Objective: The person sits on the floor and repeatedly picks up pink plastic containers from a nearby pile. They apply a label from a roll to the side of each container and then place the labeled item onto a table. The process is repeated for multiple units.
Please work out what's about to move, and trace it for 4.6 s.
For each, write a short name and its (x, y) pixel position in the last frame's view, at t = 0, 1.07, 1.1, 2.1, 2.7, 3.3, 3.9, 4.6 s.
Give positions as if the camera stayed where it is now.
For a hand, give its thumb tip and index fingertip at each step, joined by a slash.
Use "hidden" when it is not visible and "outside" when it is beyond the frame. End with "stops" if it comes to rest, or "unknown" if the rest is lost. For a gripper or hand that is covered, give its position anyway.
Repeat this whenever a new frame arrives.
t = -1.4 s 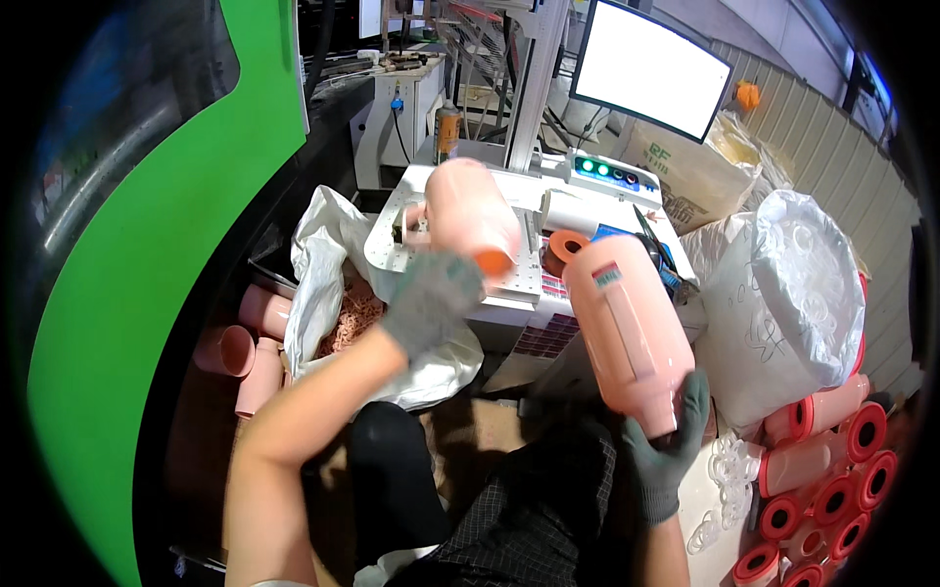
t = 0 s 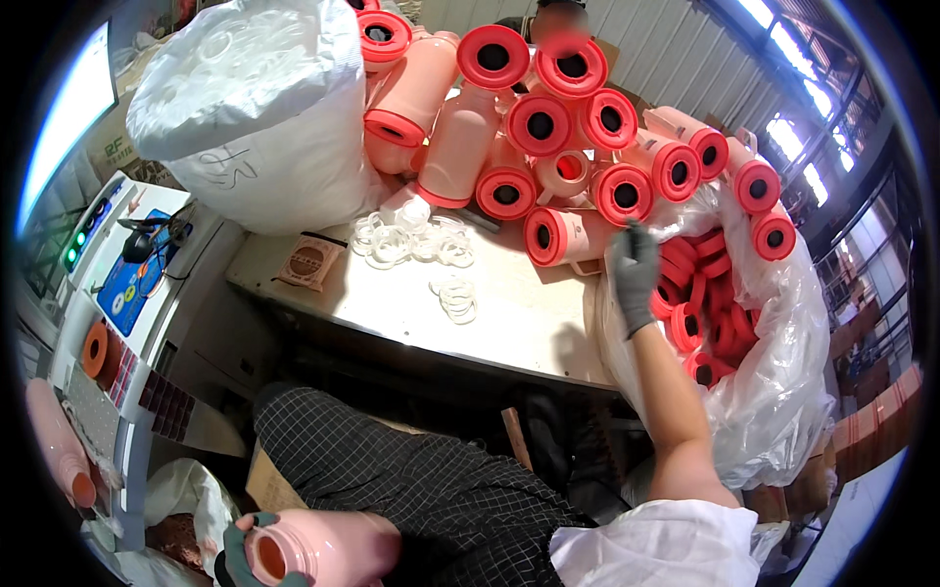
pink plastic flask body with label: (323, 549) (257, 534) (262, 533) (274, 505) (688, 73) (662, 77) (624, 86) (624, 86)
red round base cap: hidden (563, 208) (500, 222) (280, 390) (723, 125) (665, 107) stops
small tan packet: (308, 261) (308, 261) (308, 261) (308, 261) (308, 261) (308, 261) (322, 312) (359, 457)
left hand: (285, 551)/(269, 523) outside/(188, 570) outside/(199, 569) outside/(263, 586) (332, 497)/(276, 461) (346, 483)/(312, 464) (313, 433)/(291, 413) (326, 436)/(320, 435)
right hand: (604, 248)/(613, 231) (587, 229)/(591, 211) (543, 238)/(546, 222) (311, 403)/(293, 397) (721, 105)/(726, 113) (327, 291)/(329, 271) (339, 279)/(344, 282) (343, 433)/(336, 418)

